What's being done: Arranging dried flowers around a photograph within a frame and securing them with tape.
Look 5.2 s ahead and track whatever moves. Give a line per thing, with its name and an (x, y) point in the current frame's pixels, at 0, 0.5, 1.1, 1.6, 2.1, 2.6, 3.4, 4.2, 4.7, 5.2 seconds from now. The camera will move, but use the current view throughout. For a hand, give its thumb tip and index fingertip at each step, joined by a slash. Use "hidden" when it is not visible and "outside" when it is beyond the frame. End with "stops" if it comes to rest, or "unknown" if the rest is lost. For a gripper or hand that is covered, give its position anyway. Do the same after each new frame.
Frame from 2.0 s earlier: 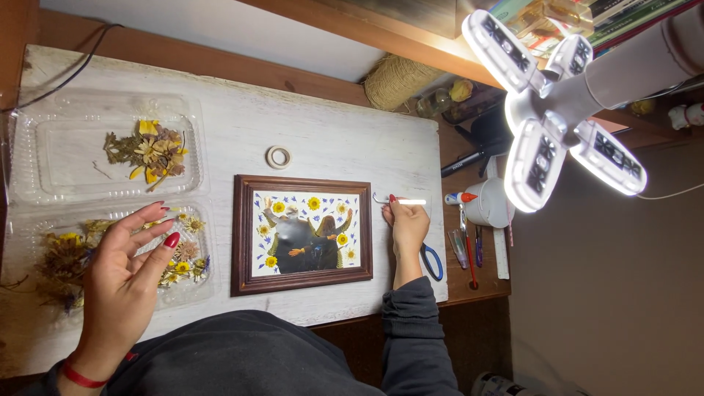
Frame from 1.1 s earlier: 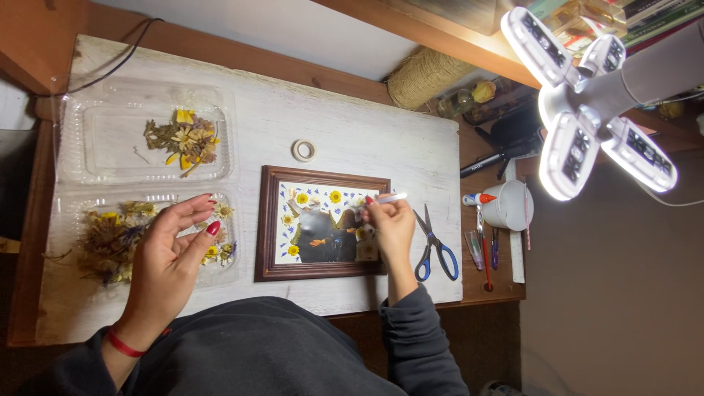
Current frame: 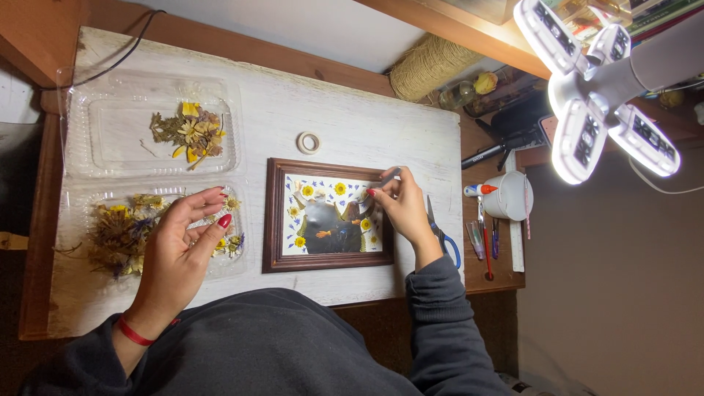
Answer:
metal curved tweezers: (381, 185) (368, 195) (369, 196) (368, 196) (364, 196) (363, 193) (359, 193) (368, 191) (391, 183) (379, 190)
left hand: (225, 223)/(221, 194) (223, 226)/(218, 197) (223, 225)/(218, 197) (222, 226)/(219, 199) (223, 226)/(220, 198) (222, 227)/(218, 197) (222, 226)/(217, 196) (223, 226)/(219, 197) (303, 199)/(306, 193) (338, 223)/(344, 203)
right hand: (375, 190)/(384, 177) (359, 202)/(370, 193) (360, 200)/(372, 195) (360, 201)/(372, 195) (359, 202)/(372, 196) (353, 199)/(366, 194) (352, 200)/(367, 196) (361, 197)/(370, 194) (386, 187)/(391, 184) (372, 193)/(378, 194)

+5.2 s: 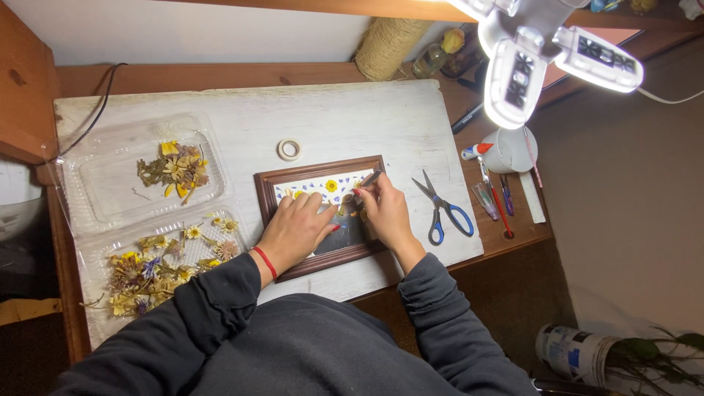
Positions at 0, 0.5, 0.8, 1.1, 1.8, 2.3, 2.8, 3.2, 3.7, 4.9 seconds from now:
metal curved tweezers: (365, 185) (361, 186) (359, 188) (358, 187) (363, 186) (395, 140) (358, 124) stops
small roll of white tape: (289, 150) (289, 150) (289, 150) (289, 150) (289, 150) (289, 150) (288, 141) (293, 228) (269, 331) (291, 332)
left hand: (331, 228)/(333, 207) (335, 231)/(333, 206) (333, 230)/(332, 206) (332, 230)/(330, 207) (332, 230)/(330, 205) (290, 172)/(296, 161) (282, 152)/(287, 149) (282, 252)/(286, 243) (283, 363)/(256, 339) (298, 377)/(294, 340)
right hand: (359, 189)/(366, 188) (354, 190)/(364, 189) (353, 191)/(362, 190) (353, 192)/(361, 191) (356, 192)/(363, 189) (383, 147)/(395, 137) (358, 128)/(373, 113) (320, 230)/(310, 208) (296, 372)/(292, 360) (306, 353)/(310, 344)

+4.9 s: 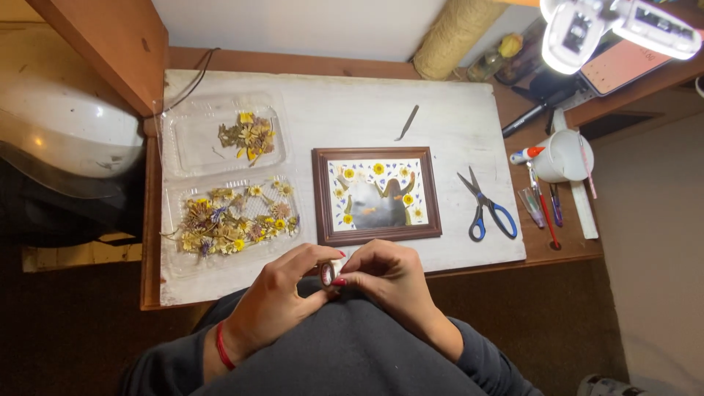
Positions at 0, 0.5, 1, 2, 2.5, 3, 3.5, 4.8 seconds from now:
small roll of white tape: (329, 273) (338, 269) (340, 268) (342, 271) (343, 263) (344, 256) (343, 259) (339, 262)
blue and black scissors: (483, 200) (483, 200) (483, 200) (483, 200) (483, 200) (483, 200) (485, 195) (415, 262)
left hand: (334, 293)/(336, 258) (345, 290)/(347, 259) (339, 286)/(347, 257) (337, 287)/(348, 258) (337, 277)/(345, 249) (343, 275)/(347, 239) (344, 277)/(347, 246) (342, 280)/(347, 250)
right hand: (343, 278)/(348, 272) (347, 271)/(353, 265) (344, 272)/(350, 254) (351, 264)/(351, 259) (380, 244)/(376, 224) (480, 218)/(499, 199) (487, 225)/(507, 203) (443, 290)/(419, 246)

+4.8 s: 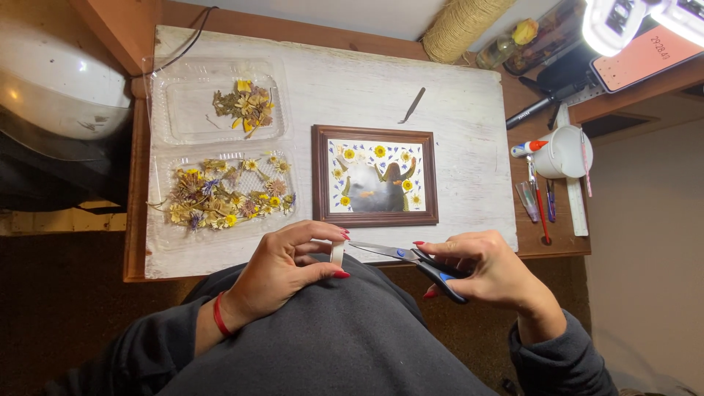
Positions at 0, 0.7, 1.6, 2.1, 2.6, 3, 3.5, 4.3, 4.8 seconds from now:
small roll of white tape: (338, 254) (338, 256) (339, 266) (338, 266) (341, 257) (331, 170) (325, 72) stops
blue and black scissors: (411, 256) (411, 255) (399, 259) (399, 259) (397, 258) (457, 197) (478, 191) stops
left hand: (339, 272)/(344, 242) (339, 273)/(346, 244) (340, 282)/(349, 254) (339, 284)/(348, 256) (340, 279)/(351, 228) (334, 190)/(335, 144) (326, 85)/(333, 58) (330, 150)/(375, 143) (310, 191)/(367, 172)
right hand: (439, 286)/(417, 241) (443, 278)/(418, 242) (431, 281)/(405, 243) (435, 283)/(405, 246) (414, 301)/(393, 252) (444, 223)/(450, 195) (462, 213)/(491, 195) (397, 180)/(380, 174) (380, 183)/(358, 181)

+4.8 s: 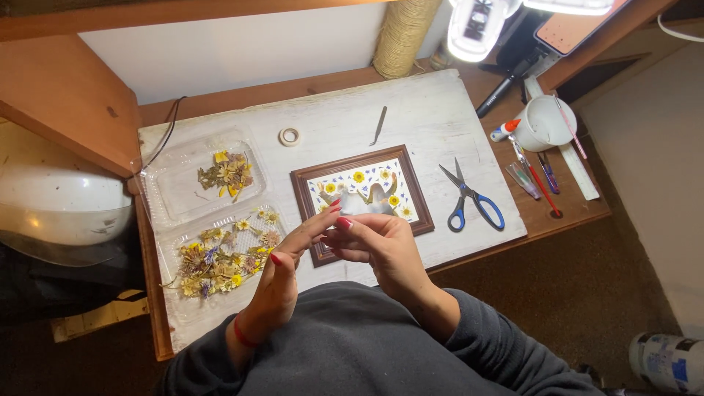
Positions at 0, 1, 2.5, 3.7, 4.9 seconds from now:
left hand: (275, 254)/(335, 214) (260, 241)/(334, 221) (283, 229)/(351, 230) (266, 211)/(339, 216) (273, 217)/(349, 213)
right hand: (351, 220)/(333, 221) (347, 228)/(333, 231) (362, 239)/(354, 235) (406, 201)/(404, 196) (352, 219)/(353, 217)

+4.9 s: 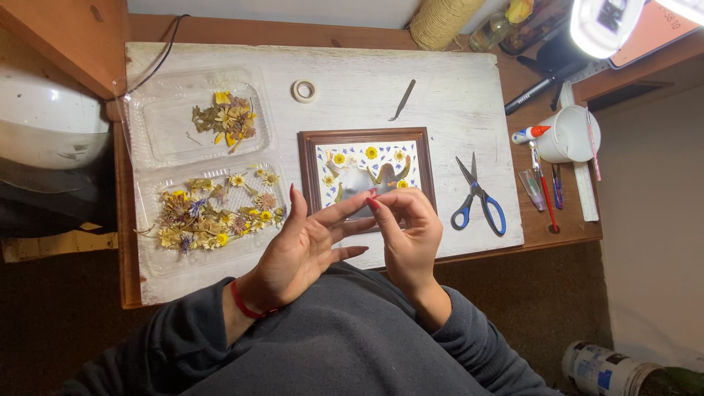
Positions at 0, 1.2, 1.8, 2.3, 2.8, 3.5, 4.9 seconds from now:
metal curved tweezers: (404, 99) (404, 99) (408, 100) (418, 83) (373, 192) (410, 179) (391, 155)
left hand: (290, 188)/(372, 197) (271, 186)/(337, 170) (332, 233)/(344, 197) (353, 228)/(350, 194) (353, 211)/(352, 175) (349, 229)/(349, 195) (340, 223)/(340, 195)
right hand: (374, 205)/(375, 202) (346, 237)/(354, 220) (406, 107)/(420, 115) (416, 102)/(419, 110) (370, 208)/(372, 208) (400, 191)/(398, 186) (385, 163)/(397, 167)

